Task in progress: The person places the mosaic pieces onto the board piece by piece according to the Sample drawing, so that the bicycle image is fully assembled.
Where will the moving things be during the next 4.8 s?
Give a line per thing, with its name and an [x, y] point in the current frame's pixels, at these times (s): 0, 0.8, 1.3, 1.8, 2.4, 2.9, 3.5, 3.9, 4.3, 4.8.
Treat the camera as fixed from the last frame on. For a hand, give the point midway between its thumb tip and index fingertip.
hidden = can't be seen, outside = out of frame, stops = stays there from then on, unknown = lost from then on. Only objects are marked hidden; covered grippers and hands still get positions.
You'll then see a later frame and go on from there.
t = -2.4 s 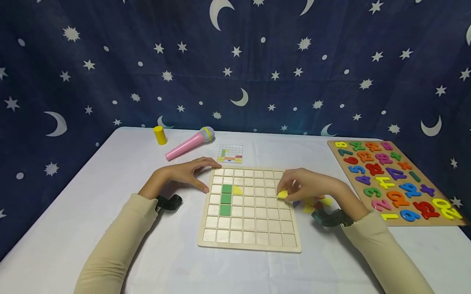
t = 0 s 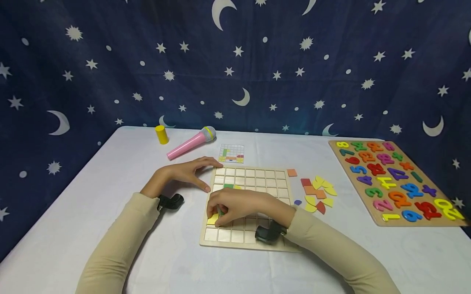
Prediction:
yellow quarter-circle mosaic piece: [311, 200] [311, 200] [311, 200] [311, 200] [311, 200] [311, 200] [310, 200] [300, 196] [299, 195] [298, 192]
right hand: [214, 224] [224, 223] [244, 215] [272, 198] [298, 194] [311, 202] [311, 203] [302, 198] [302, 199] [298, 196]

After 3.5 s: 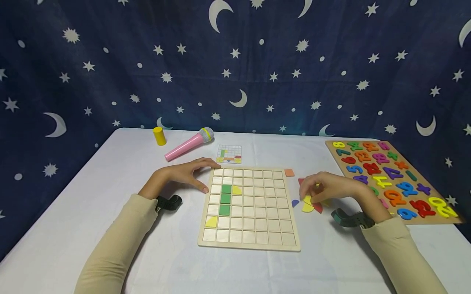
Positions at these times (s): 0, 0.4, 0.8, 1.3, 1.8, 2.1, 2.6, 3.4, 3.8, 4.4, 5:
yellow quarter-circle mosaic piece: [307, 199] [297, 196] [296, 195] [295, 191] [285, 192] [276, 194] [261, 201] [238, 218] [230, 221] [227, 220] [224, 222]
right hand: [308, 202] [299, 198] [299, 198] [296, 196] [285, 197] [276, 200] [260, 207] [237, 225] [228, 226] stops

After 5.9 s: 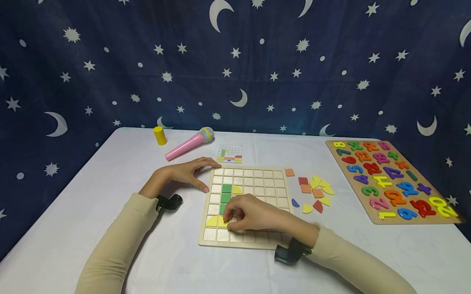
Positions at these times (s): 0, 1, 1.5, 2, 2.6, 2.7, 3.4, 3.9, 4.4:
yellow quarter-circle mosaic piece: [307, 209] [307, 209] [307, 209] [305, 208] [303, 203] [302, 203] [286, 198] [263, 201] [243, 214]
right hand: [228, 227] [275, 202] [298, 200] [306, 210] [306, 207] [306, 207] [287, 203] [263, 206] [243, 220]

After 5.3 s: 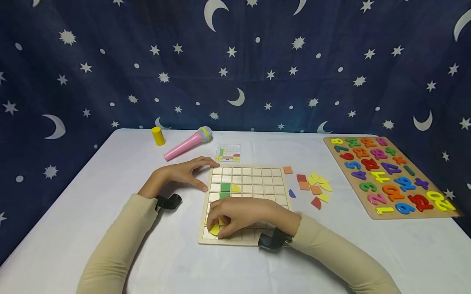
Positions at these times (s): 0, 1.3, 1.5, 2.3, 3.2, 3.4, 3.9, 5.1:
right hand: [215, 237] [214, 231] [221, 226] [256, 202] [296, 175] [302, 176] [311, 182] [310, 179]

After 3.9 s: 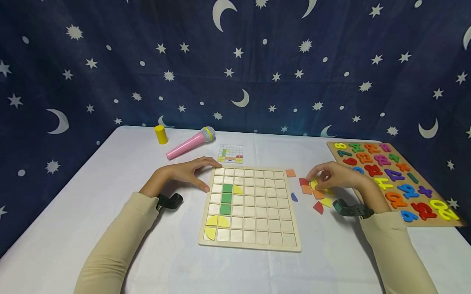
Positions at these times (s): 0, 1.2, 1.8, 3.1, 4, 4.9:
yellow quarter-circle mosaic piece: [313, 185] [312, 183] [315, 182] [312, 182] [291, 184] [263, 203]
right hand: [314, 185] [313, 183] [314, 182] [313, 184] [293, 187] [264, 205]

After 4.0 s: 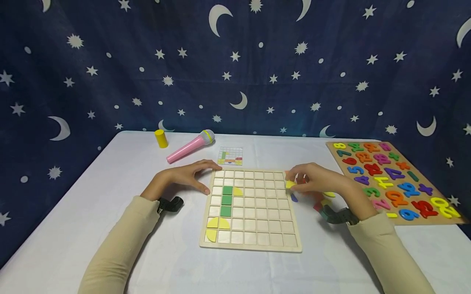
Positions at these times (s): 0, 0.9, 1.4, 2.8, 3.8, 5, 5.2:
yellow quarter-circle mosaic piece: [290, 185] [262, 203] [246, 217] [225, 235] stops
right hand: [292, 187] [263, 206] [246, 221] [227, 237] [246, 223] [287, 182] [289, 180]

